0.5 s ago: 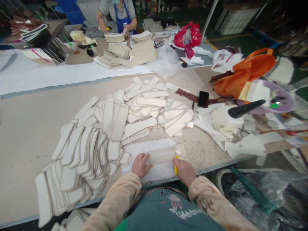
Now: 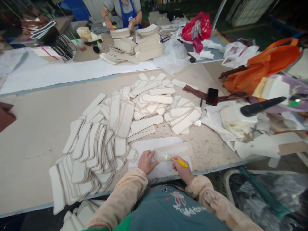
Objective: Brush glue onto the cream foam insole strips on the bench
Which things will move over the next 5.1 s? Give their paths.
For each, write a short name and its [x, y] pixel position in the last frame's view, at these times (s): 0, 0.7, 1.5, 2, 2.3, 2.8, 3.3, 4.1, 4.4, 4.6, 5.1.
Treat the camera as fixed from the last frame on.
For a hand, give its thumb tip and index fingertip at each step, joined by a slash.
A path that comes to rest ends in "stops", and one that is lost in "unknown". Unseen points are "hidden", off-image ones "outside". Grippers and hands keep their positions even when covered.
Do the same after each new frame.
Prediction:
yellow glue brush: [178, 162] [178, 158] [177, 165] [179, 168] [208, 162] [213, 165] [217, 159] [217, 171] [215, 165] [207, 157] [198, 151]
cream foam insole strip: [147, 123] [147, 123] [147, 123] [147, 123] [147, 123] [151, 121] [148, 119] [181, 178] [182, 170] [178, 158] [174, 153]
left hand: [158, 163]/[155, 152] [158, 162]/[156, 152] [157, 162]/[156, 152] [158, 164]/[155, 153] [154, 159]/[153, 153] [145, 128]/[143, 129] [140, 120]/[142, 121] [171, 179]/[171, 180] [164, 177]/[160, 173] [157, 162]/[154, 160] [156, 158]/[153, 156]
right hand: [174, 159]/[172, 162] [174, 156]/[172, 158] [177, 163]/[173, 162] [176, 167]/[172, 166] [200, 159]/[198, 157] [205, 162]/[204, 159] [211, 157]/[210, 152] [208, 170]/[211, 167] [206, 164]/[209, 161] [200, 156]/[202, 155] [193, 150]/[195, 149]

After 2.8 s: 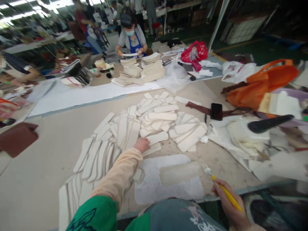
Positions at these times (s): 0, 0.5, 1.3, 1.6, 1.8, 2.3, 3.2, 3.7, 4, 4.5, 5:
yellow glue brush: [225, 191] [229, 185] [231, 199] [228, 191] [218, 181] [207, 172] [204, 170] [205, 175] [183, 184] [202, 177] [209, 181]
cream foam insole strip: [156, 138] [153, 137] [192, 207] [193, 196] [186, 181] [183, 174] [182, 174] [182, 174] [181, 173] [181, 172] [185, 180]
beige backing strip: [180, 173] [180, 173] [180, 173] [180, 173] [180, 173] [180, 173] [180, 173] [180, 173] [180, 173] [182, 172] [186, 181]
left hand: [151, 146]/[148, 147] [146, 139]/[148, 140] [180, 207]/[179, 207] [172, 203]/[167, 198] [164, 184]/[160, 182] [163, 179]/[159, 177] [163, 178]/[160, 176] [163, 178]/[160, 175] [163, 177]/[160, 175] [164, 178]/[160, 177] [168, 177]/[165, 178]
right hand: [215, 186]/[214, 183] [222, 181]/[220, 175] [220, 198]/[224, 193] [217, 189]/[220, 186] [209, 179]/[212, 177] [202, 171]/[203, 170] [201, 169]/[201, 168] [201, 172]/[199, 171] [182, 188]/[181, 184] [199, 181]/[198, 176] [202, 183]/[202, 176]

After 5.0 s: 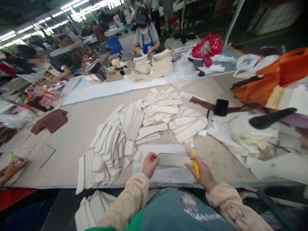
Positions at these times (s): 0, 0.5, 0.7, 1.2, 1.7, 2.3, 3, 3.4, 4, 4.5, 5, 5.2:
yellow glue brush: [195, 164] [178, 143] [173, 139] [165, 137] [171, 146] [172, 150] [154, 150] [143, 152] [175, 159] [189, 171] [195, 166] [197, 165]
cream foam insole strip: [173, 160] [161, 148] [158, 145] [154, 145] [149, 137] [147, 144] [135, 151] [116, 151] [125, 122] [130, 122] stops
beige backing strip: [173, 160] [152, 156] [146, 153] [140, 151] [139, 141] [134, 148] [117, 158] [92, 156] [117, 121] hidden hidden hidden
left hand: [159, 157]/[157, 158] [155, 130]/[156, 125] [147, 124]/[150, 124] [141, 119]/[145, 120] [129, 116]/[133, 116] [120, 131]/[124, 130] [108, 144]/[110, 142] [96, 147]/[99, 144] [121, 113]/[121, 113] [149, 133]/[149, 129] [160, 164]/[160, 153] [160, 163]/[159, 153]
right hand: [188, 165]/[190, 160] [163, 142]/[171, 139] [157, 138]/[166, 134] [150, 135]/[159, 132] [158, 149]/[165, 144] [159, 152]/[166, 148] [145, 156]/[152, 150] [136, 153]/[141, 151] [167, 157]/[171, 155] [181, 168]/[183, 168] [199, 164]/[193, 164] [202, 162]/[192, 163]

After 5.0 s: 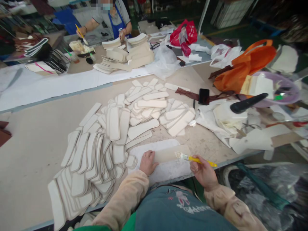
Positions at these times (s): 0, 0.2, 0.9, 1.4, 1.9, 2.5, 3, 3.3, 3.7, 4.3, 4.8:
yellow glue brush: [196, 160] [199, 159] [169, 157] [198, 154] [163, 164] [175, 161] [191, 158] [173, 164] [197, 159] [190, 159] [188, 161]
left hand: [158, 164]/[156, 153] [158, 163]/[155, 153] [154, 164]/[155, 163] stops
right hand: [200, 157]/[194, 158] [203, 155]/[193, 158] [166, 158]/[165, 159] [193, 155]/[192, 154] [162, 164]/[159, 164] [172, 160]/[170, 159] [184, 157]/[183, 157] [170, 164]/[168, 163] [193, 159]/[192, 157] [186, 159]/[185, 157] [185, 161]/[183, 159]

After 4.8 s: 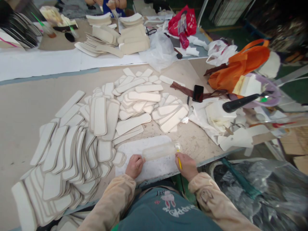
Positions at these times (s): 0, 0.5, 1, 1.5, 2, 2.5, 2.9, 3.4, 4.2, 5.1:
yellow glue brush: [179, 158] [176, 163] [166, 164] [167, 160] [191, 162] [202, 173] [202, 169] [205, 166] [186, 147] [184, 148]
cream foam insole strip: [134, 123] [134, 123] [134, 123] [134, 123] [134, 123] [136, 122] [135, 124] [174, 173] [164, 151] [162, 150]
left hand: [144, 161]/[144, 162] [144, 161]/[144, 162] [144, 161]/[144, 163] [144, 161]/[144, 163] [141, 156]/[140, 155] [129, 131]/[127, 133] [125, 125]/[127, 126] [158, 176]/[158, 177] [146, 155]/[142, 153] [146, 155]/[143, 153]
right hand: [176, 158]/[174, 156] [175, 163]/[173, 162] [165, 163]/[163, 161] [161, 160]/[160, 161] [185, 161]/[184, 158] [194, 172]/[194, 166] [196, 168]/[195, 161] [195, 164]/[198, 162] [181, 148]/[182, 148] [181, 147]/[180, 147]

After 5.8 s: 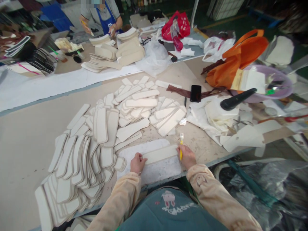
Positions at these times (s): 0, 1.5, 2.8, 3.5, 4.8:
yellow glue brush: [181, 150] [176, 156] [155, 160] [150, 162] [177, 167]
cream foam insole strip: [161, 154] [149, 164] [124, 154] [124, 156] hidden
beige backing strip: [161, 154] [149, 164] [122, 155] [123, 157] hidden
left hand: [145, 158]/[142, 157] [141, 158]/[138, 149] [98, 137]/[106, 133] [99, 135]/[106, 135] [160, 154]/[164, 154]
right hand: [179, 149]/[178, 149] [166, 163]/[170, 155] [142, 166]/[151, 161] [139, 166]/[147, 163] [172, 175]/[167, 171]

